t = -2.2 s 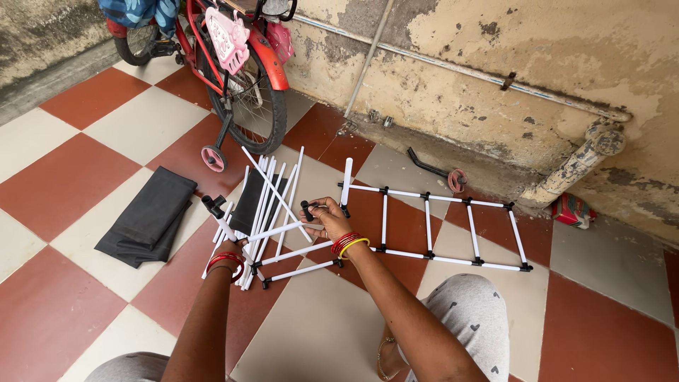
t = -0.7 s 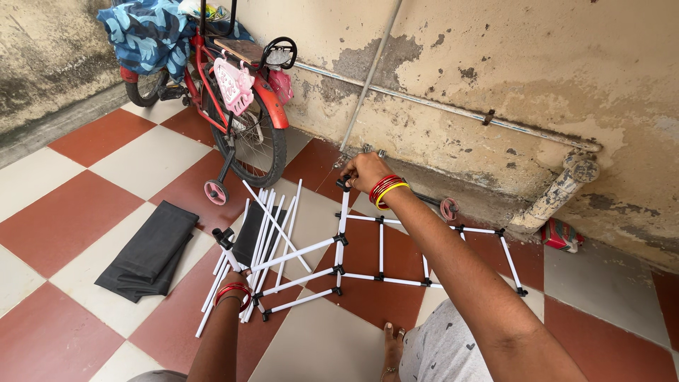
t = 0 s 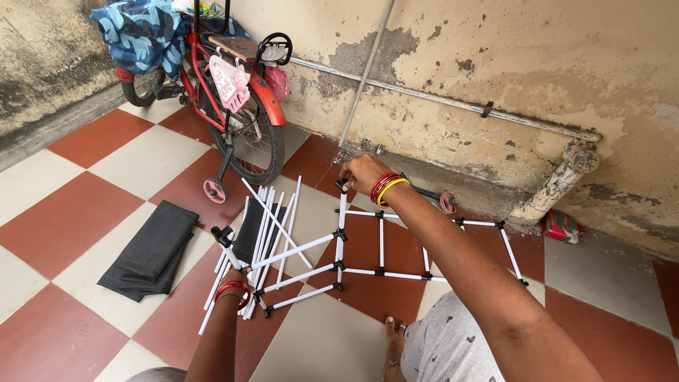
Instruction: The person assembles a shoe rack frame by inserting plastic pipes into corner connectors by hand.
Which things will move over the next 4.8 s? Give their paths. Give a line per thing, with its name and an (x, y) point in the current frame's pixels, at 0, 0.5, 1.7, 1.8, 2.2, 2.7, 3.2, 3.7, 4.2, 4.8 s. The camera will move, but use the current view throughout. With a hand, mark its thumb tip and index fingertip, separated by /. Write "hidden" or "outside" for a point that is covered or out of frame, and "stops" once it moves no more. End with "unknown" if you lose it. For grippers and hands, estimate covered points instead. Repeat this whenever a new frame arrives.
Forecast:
black plastic corner connector: (342, 185) (340, 185) (336, 191) (336, 190) (340, 191) (339, 197) (335, 197) (331, 193) (338, 199) (339, 193)
left hand: (249, 271)/(247, 272) (250, 282)/(251, 274) (247, 281)/(247, 272) (241, 274)/(244, 271) (244, 278)/(245, 273) (239, 273)/(243, 272) (240, 272)/(244, 274) (236, 276)/(243, 273) (242, 280)/(244, 272) (238, 277)/(243, 271)
right hand: (348, 189)/(345, 179) (342, 184)/(346, 177) (334, 182)/(345, 182) (333, 180)/(346, 184) (327, 179)/(354, 188) (331, 188)/(341, 184) (328, 181)/(351, 189) (331, 188)/(341, 182) (324, 184)/(350, 193) (332, 188)/(326, 185)

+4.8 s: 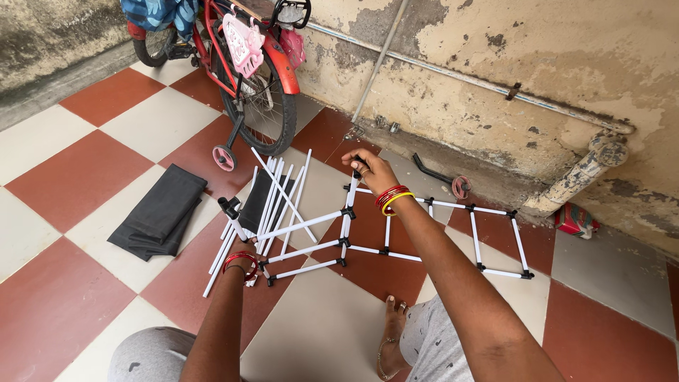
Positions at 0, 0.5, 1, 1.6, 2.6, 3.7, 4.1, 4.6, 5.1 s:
white pipe rack frame with black joints: (346, 228) (345, 229) (345, 236) (345, 235) (342, 241) (335, 234) (333, 233) (329, 227) (330, 225)
left hand: (251, 245)/(256, 240) (260, 229)/(228, 212) (230, 195)/(232, 193) (230, 197)/(235, 195) (234, 194)/(241, 191) (251, 239)/(245, 223) (255, 233)/(246, 219) (253, 237)/(241, 214) (210, 276)/(210, 276)
right hand: (352, 162)/(346, 159) (354, 163)/(351, 161) (354, 167)/(350, 166) (354, 158)/(360, 160) (285, 246)/(283, 219) (302, 248)/(277, 214) (279, 265)/(271, 238) (276, 267)/(266, 240) (279, 268)/(262, 234)

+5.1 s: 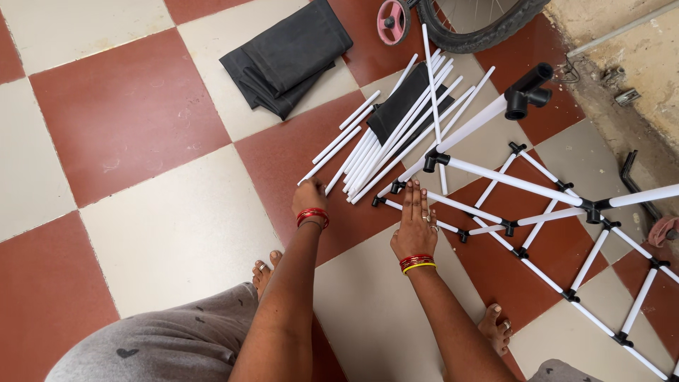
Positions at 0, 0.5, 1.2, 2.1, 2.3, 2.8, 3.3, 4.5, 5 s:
white plastic pipe: (329, 156) (336, 157) (342, 174) (379, 221) (383, 223) (374, 226) (380, 213) (441, 154) (459, 117)
white pipe rack frame with black joints: (509, 225) (512, 222) (512, 223) (510, 238) (506, 237) (520, 253) stops
left hand: (321, 188)/(321, 187) (307, 190)/(302, 183) (310, 206)/(309, 204) (335, 241)/(336, 235) (343, 218)/(337, 206) (470, 161)/(475, 131) (448, 148)/(455, 121) (430, 138)/(429, 129) (426, 139)/(424, 121)
right hand: (407, 231)/(411, 183) (407, 229)/(415, 185) (404, 229)/(418, 185) (383, 214)/(407, 190) (387, 214)/(406, 191) (387, 225)/(406, 195) (392, 224)/(401, 200) (482, 209)/(486, 195) (524, 146)/(522, 142)

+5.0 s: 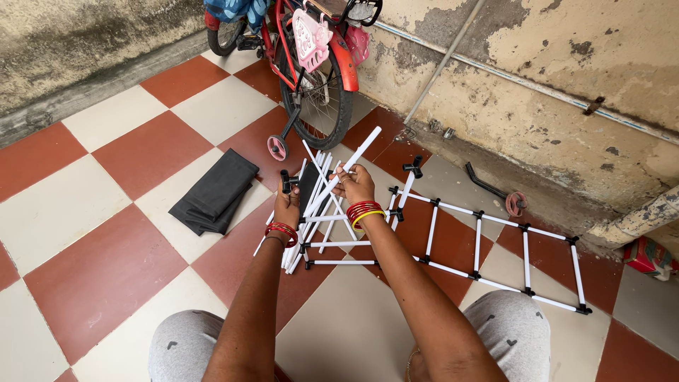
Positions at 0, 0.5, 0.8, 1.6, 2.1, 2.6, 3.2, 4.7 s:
black plastic corner connector: (414, 167) (414, 167) (414, 167) (414, 167) (414, 167) (414, 167) (396, 159) (425, 156)
white pipe rack frame with black joints: (387, 236) (387, 234) (387, 234) (385, 231) (386, 229) (388, 229) (385, 236) (405, 235)
left hand: (297, 189)/(293, 180) (296, 189)/(291, 177) (297, 188)/(296, 183) (295, 191)/(289, 177) (295, 190)/(286, 175) (297, 189)/(291, 175) (294, 188)/(293, 184) (396, 169)/(407, 146)
right hand: (338, 169)/(341, 168) (350, 161)/(347, 164) (348, 162)/(346, 165) (341, 157)/(343, 174) (338, 171)/(339, 159) (338, 171)/(339, 166) (387, 155)/(393, 157) (414, 158)/(417, 151)

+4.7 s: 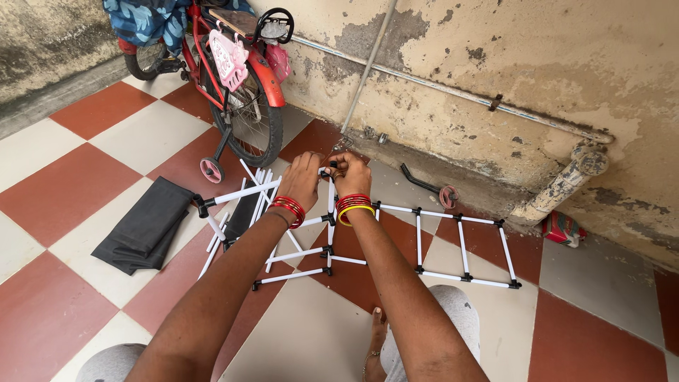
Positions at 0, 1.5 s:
white plastic pipe: (265, 187) (259, 200)
left hand: (313, 181)/(320, 158) (310, 183)/(311, 178)

